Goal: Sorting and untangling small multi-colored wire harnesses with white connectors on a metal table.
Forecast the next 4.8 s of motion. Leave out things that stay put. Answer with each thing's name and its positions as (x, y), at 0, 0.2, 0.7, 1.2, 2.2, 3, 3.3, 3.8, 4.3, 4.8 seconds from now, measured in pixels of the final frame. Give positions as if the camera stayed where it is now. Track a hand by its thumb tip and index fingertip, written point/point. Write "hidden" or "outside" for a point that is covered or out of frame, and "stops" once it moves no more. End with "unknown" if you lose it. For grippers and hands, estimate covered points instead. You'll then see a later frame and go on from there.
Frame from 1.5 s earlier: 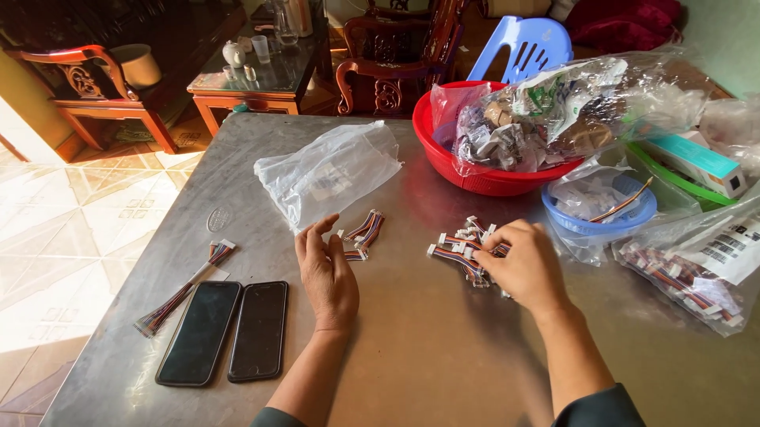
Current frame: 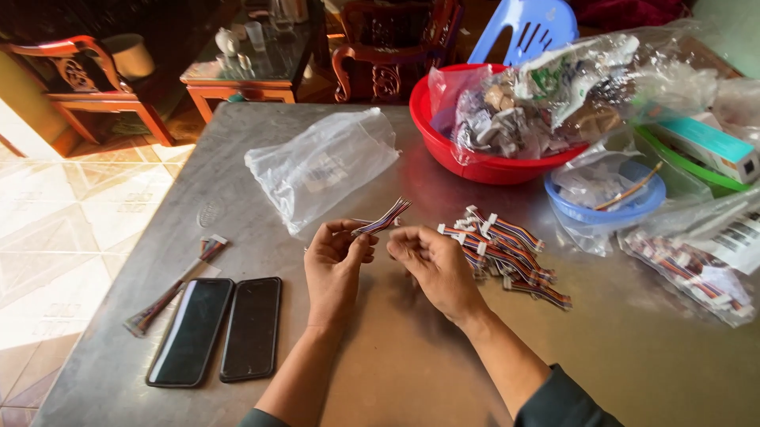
multi-colored wire harness with white connector: (380, 221) (410, 226) (402, 228) (404, 233) (407, 245) (402, 243) (406, 248) (409, 248) (405, 242) (394, 231)
left hand: (366, 236)/(360, 225) (392, 245)/(389, 240) (399, 250)/(401, 251) (401, 263)/(405, 266) (409, 260)/(408, 262) (406, 256)/(403, 263) (409, 259)/(407, 269) (411, 261)/(409, 269) (407, 255)/(405, 265) (398, 248)/(399, 246)
right hand: (390, 241)/(390, 246) (402, 232)/(407, 251) (392, 240)/(394, 241) (391, 241)/(395, 243) (400, 240)/(409, 253) (395, 241)/(402, 247) (404, 232)/(407, 235) (411, 225)/(414, 227) (393, 241)/(401, 250) (423, 212)/(409, 219)

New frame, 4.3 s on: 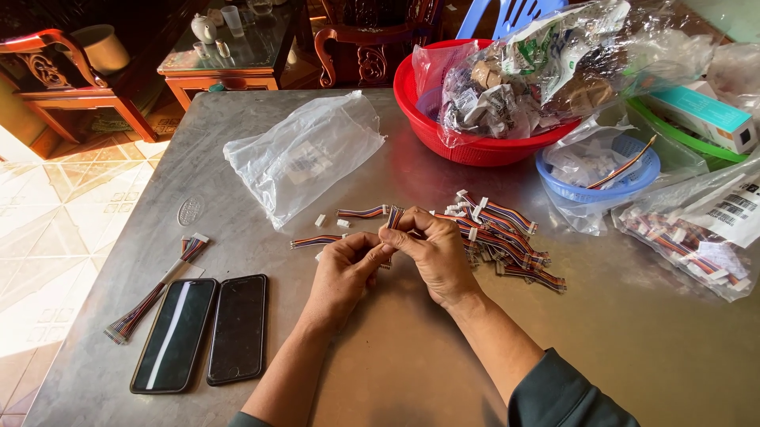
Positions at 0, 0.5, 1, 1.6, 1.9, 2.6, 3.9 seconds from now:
multi-colored wire harness with white connector: (391, 231) (380, 221) (377, 216) (377, 216) (381, 218) (385, 219) (387, 227)
left hand: (393, 244)/(392, 254) (384, 238)/(385, 236) (378, 234)/(378, 236) (379, 233)/(379, 234) (381, 236)/(380, 237) (382, 235)/(382, 237) (384, 237)/(386, 237)
right hand: (378, 231)/(388, 239) (408, 199)/(395, 207) (376, 231)/(380, 228) (382, 227)/(386, 227) (376, 232)/(380, 228) (379, 231)/(382, 228) (381, 220)/(384, 218)

